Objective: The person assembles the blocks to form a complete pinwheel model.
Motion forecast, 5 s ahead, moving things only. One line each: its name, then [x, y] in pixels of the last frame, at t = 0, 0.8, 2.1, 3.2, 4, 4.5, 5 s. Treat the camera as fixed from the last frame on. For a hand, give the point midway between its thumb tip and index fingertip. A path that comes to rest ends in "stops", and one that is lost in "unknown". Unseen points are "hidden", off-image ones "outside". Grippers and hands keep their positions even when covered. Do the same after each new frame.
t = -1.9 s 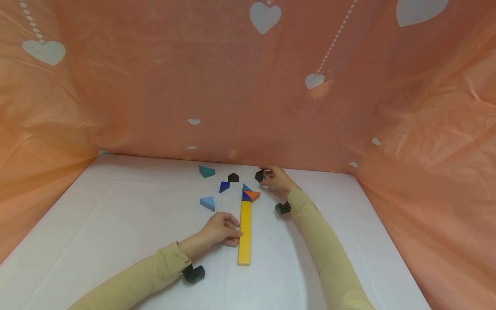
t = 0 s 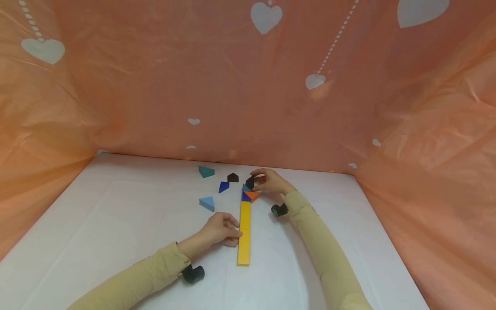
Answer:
right hand: [248, 182] [249, 181] [248, 181] [256, 199] [248, 219] stops

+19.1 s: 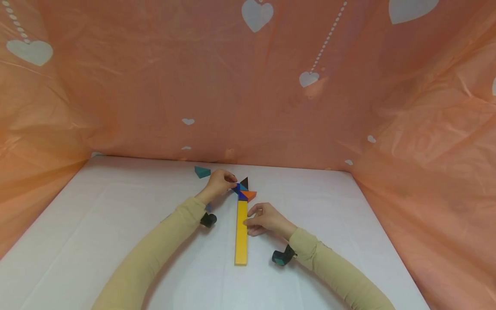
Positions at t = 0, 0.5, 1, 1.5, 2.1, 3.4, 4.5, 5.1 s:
left hand: [234, 184] [232, 184] [235, 184] [234, 185] [234, 186] [232, 190] [232, 189] [222, 175]

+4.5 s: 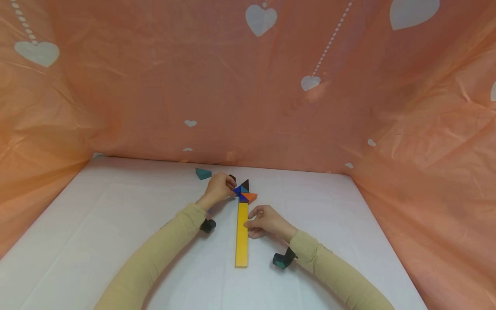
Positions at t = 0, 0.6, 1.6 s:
left hand: [233, 191] [224, 176] unknown

